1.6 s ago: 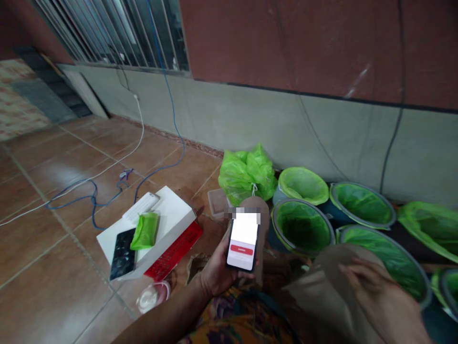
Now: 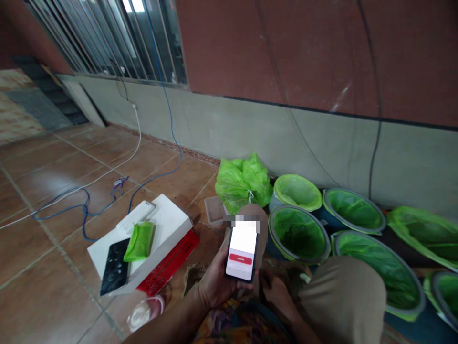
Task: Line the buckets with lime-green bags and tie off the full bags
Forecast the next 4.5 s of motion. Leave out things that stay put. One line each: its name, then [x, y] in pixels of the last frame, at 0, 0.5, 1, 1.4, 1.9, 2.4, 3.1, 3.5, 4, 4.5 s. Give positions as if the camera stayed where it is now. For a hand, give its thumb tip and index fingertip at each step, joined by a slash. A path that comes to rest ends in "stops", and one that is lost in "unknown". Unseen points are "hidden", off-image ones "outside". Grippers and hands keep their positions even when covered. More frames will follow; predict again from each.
right hand: [260, 274]/[254, 273] [264, 266]/[259, 272] [265, 226]/[257, 227] [264, 224]/[248, 226] [266, 226]/[250, 228] [265, 227]/[248, 228] [250, 230]/[246, 229] [244, 228]/[246, 228] stops

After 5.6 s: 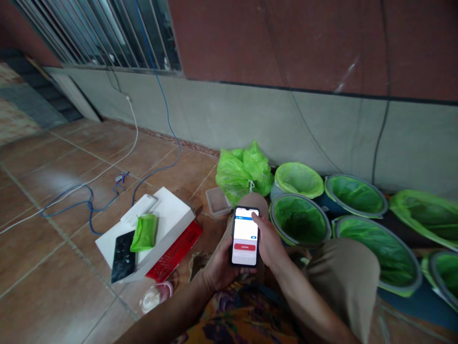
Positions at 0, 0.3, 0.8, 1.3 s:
right hand: [252, 213]/[248, 215] [260, 230]/[259, 227] [254, 236]/[254, 231] [260, 233]/[259, 232]

